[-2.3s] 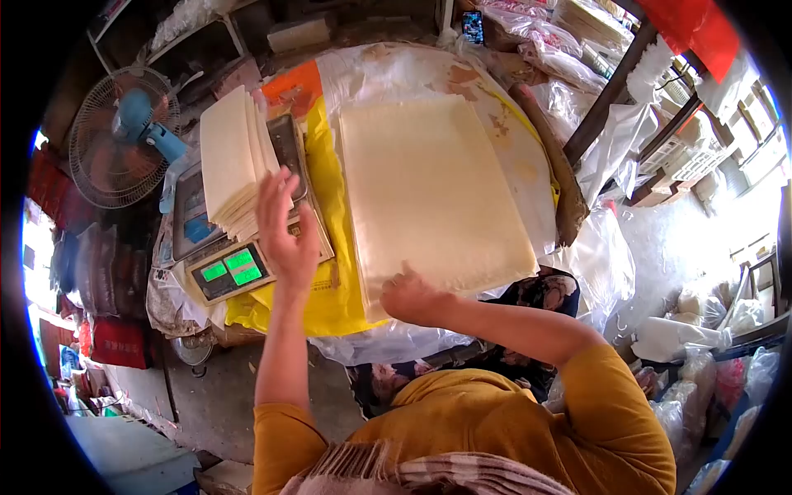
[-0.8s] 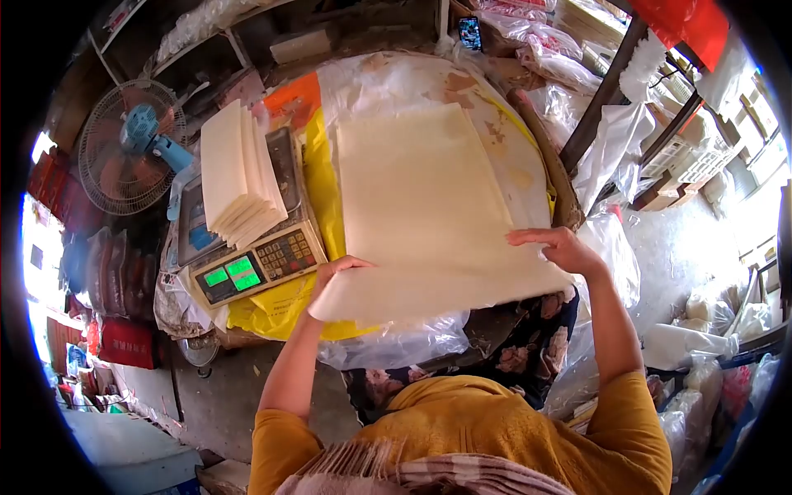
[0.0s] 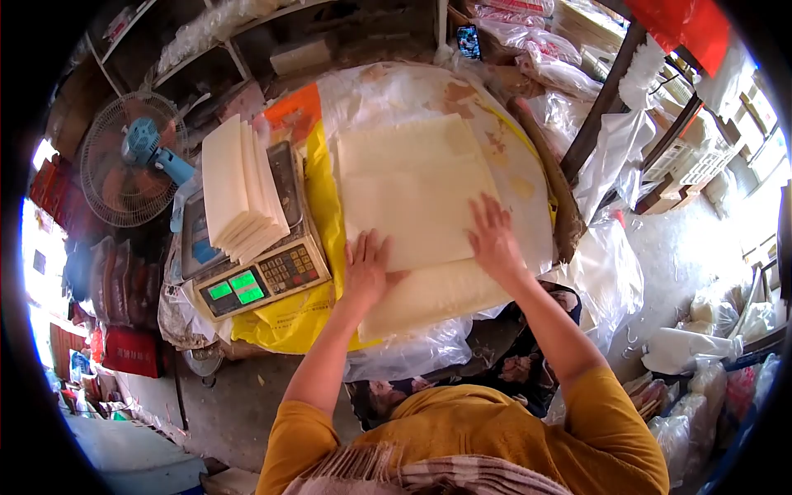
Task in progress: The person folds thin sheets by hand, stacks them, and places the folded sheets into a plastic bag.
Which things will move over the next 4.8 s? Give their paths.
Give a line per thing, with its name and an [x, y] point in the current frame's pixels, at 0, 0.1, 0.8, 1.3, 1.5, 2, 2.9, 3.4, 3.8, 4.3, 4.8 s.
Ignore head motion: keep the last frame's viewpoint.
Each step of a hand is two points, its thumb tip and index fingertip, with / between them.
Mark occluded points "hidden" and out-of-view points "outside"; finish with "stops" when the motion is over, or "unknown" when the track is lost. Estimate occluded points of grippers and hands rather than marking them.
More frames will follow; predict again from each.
thin cream sheet: [417, 217] [418, 218] [428, 255] [421, 233] [420, 233] [432, 225] [436, 259] [202, 163] [220, 168] [225, 178] [225, 178]
left hand: [402, 272]/[387, 237] [392, 269]/[387, 239] [379, 293]/[382, 277] [408, 284]/[391, 247] [401, 282]/[390, 246] [396, 228]/[381, 202] [416, 297]/[402, 275] [197, 193]/[183, 164] [196, 153]/[181, 141] [263, 163]/[248, 146] [319, 260]/[301, 231]
right hand: [472, 233]/[475, 206] [460, 248]/[459, 224] [484, 293]/[468, 274] [466, 249]/[482, 223] [459, 273]/[455, 220] [473, 222]/[485, 225] [449, 247]/[470, 227] [432, 263]/[426, 244] [450, 256]/[440, 234] outside [414, 338]/[396, 316]

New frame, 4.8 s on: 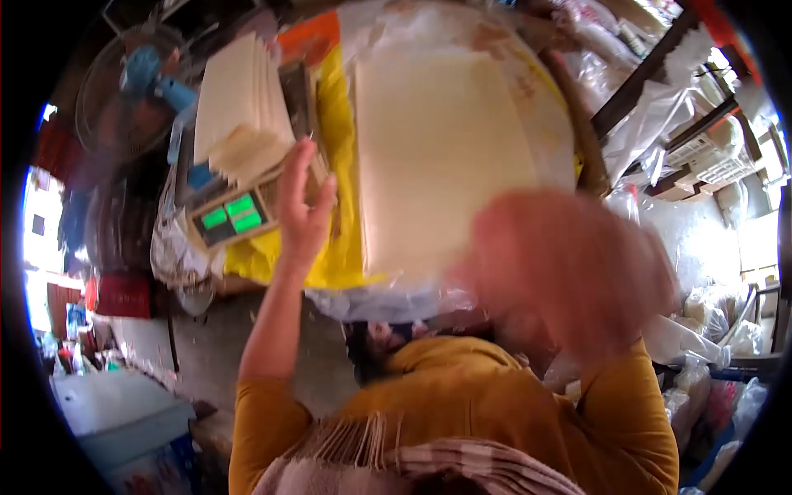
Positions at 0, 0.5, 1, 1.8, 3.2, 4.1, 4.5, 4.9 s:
thin cream sheet: [439, 155] [442, 153] [446, 143] [451, 165] [458, 155] [436, 166] [442, 182] [446, 159]
left hand: [330, 179]/[312, 145] [387, 266]/[365, 226] [409, 259]/[411, 231] [379, 214]/[390, 200] [393, 212]/[402, 191] [425, 221]/[410, 177] [397, 210]/[388, 186] [426, 169]/[405, 140]
right hand: [490, 261]/[467, 226] [419, 261]/[418, 261] [439, 231]/[439, 197] [505, 253]/[488, 237] [433, 213]/[432, 171] [494, 192]/[505, 172] [506, 220]/[500, 181] [492, 156]/[505, 136]

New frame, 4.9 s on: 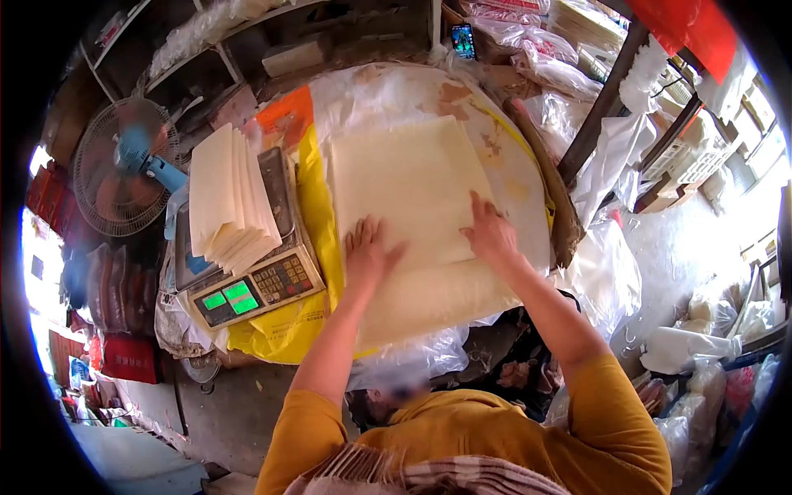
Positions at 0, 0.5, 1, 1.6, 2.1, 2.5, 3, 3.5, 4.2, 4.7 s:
thin cream sheet: [421, 233] [390, 231] [188, 169] [202, 177] [213, 184] stops
thin cream sheet: hidden hidden [417, 226] [417, 226] [417, 226] [417, 226] [416, 233] [414, 222] [417, 229] [428, 195]
left hand: [403, 246]/[381, 220] [395, 274]/[372, 253] [179, 206]/[169, 173] [213, 148]/[192, 133] [249, 158]/[232, 148] [310, 272]/[289, 245] [375, 345]/[343, 305] [390, 327]/[395, 313] [395, 323]/[389, 306] [391, 308]/[380, 285]
right hand: [462, 225]/[473, 203] [426, 287]/[429, 260] [432, 293]/[428, 267] [432, 294]/[429, 266] [433, 294]/[428, 266] [437, 289]/[431, 275] [398, 328]/[398, 327] [407, 322]/[405, 301] [418, 279]/[434, 272] [445, 294]/[443, 286]

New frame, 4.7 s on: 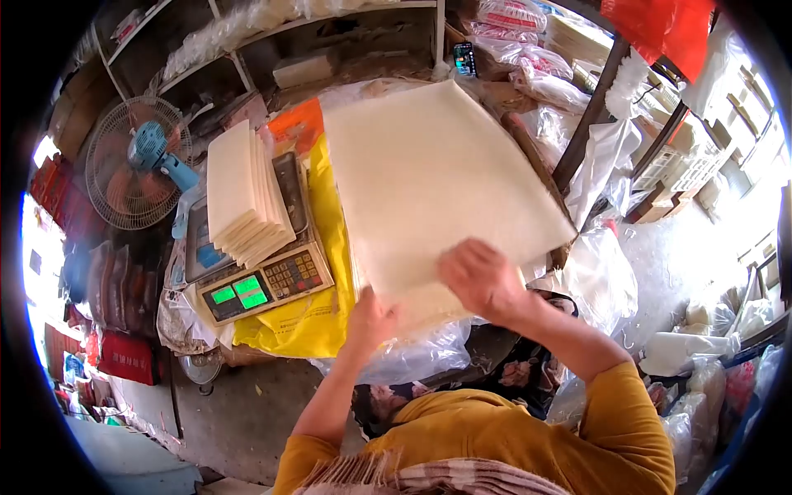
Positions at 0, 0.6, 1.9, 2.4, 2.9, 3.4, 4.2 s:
thin cream sheet: [433, 198] [429, 247] [399, 247] [422, 241] [427, 255] [426, 240] [389, 239]
left hand: [397, 303]/[387, 281] [365, 293]/[370, 287] [357, 267]/[324, 243] [396, 277]/[377, 247] [385, 280]/[379, 265] [416, 255]/[396, 227] [387, 284]/[371, 249]
right hand: [451, 278]/[449, 270] [520, 273]/[512, 264] [455, 273]/[435, 257] [472, 263]/[479, 249] [482, 284]/[475, 254] [460, 244]/[462, 216] [433, 289]/[437, 263]

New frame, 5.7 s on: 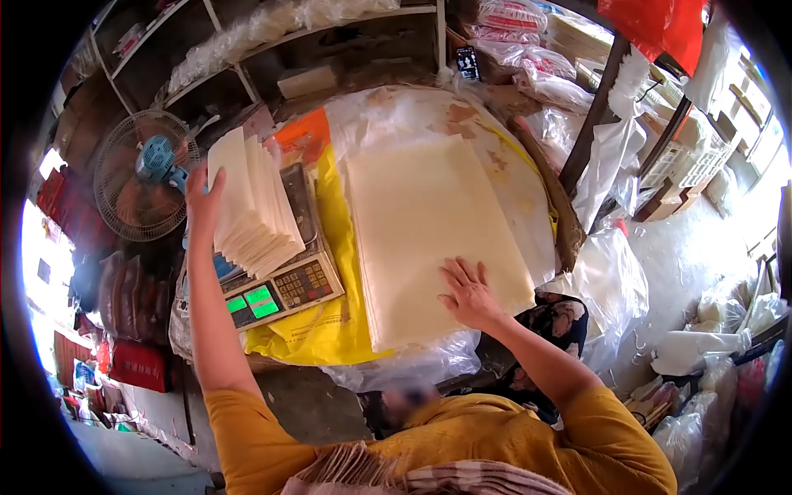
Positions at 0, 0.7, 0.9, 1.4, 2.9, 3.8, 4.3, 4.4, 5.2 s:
thin cream sheet: [433, 238] [433, 238] [433, 238] [431, 239] [426, 199] [446, 254] [435, 242] [433, 242] [444, 218]
left hand: [219, 176]/[201, 160] [265, 192]/[243, 170] [343, 289]/[324, 265] [370, 325]/[352, 302] [390, 287]/[360, 252] [372, 308]/[375, 302] [410, 283]/[398, 253] [419, 290]/[406, 259] [398, 298]/[397, 267]
right hand: [444, 297]/[445, 270] [450, 293]/[444, 280] [431, 312]/[420, 307] [427, 323]/[427, 323] [510, 245]/[503, 244] [575, 292]/[540, 263] [498, 237]/[507, 226] [497, 235]/[506, 222] [429, 276]/[414, 247]

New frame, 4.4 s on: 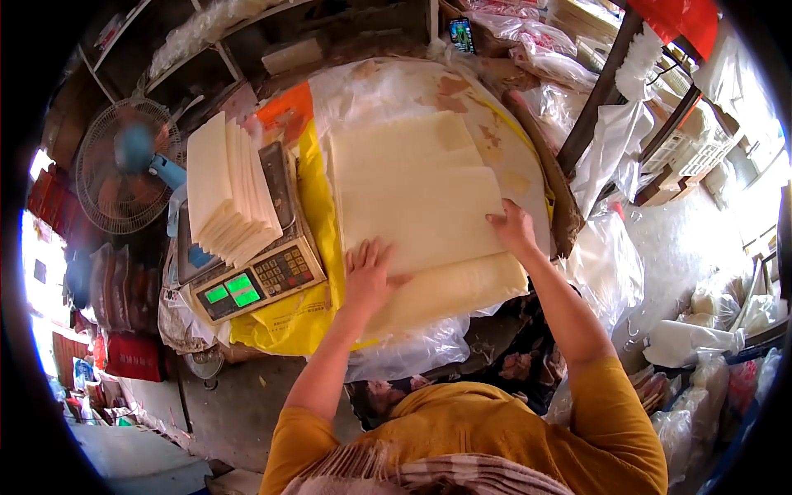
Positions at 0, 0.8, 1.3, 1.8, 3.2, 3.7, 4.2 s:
thin cream sheet: [421, 223] [431, 200] [419, 228] [410, 226] [344, 183] [194, 168] [214, 185]
left hand: [404, 276]/[390, 243] [381, 287]/[380, 253] [379, 293]/[374, 275] [409, 280]/[389, 243] [343, 249]/[312, 212] [191, 201]/[190, 181] [254, 159]/[242, 149]
right hand: [489, 218]/[498, 203] [414, 263]/[397, 233] [479, 276]/[471, 260] [452, 250]/[459, 201] [431, 273]/[431, 244] stops

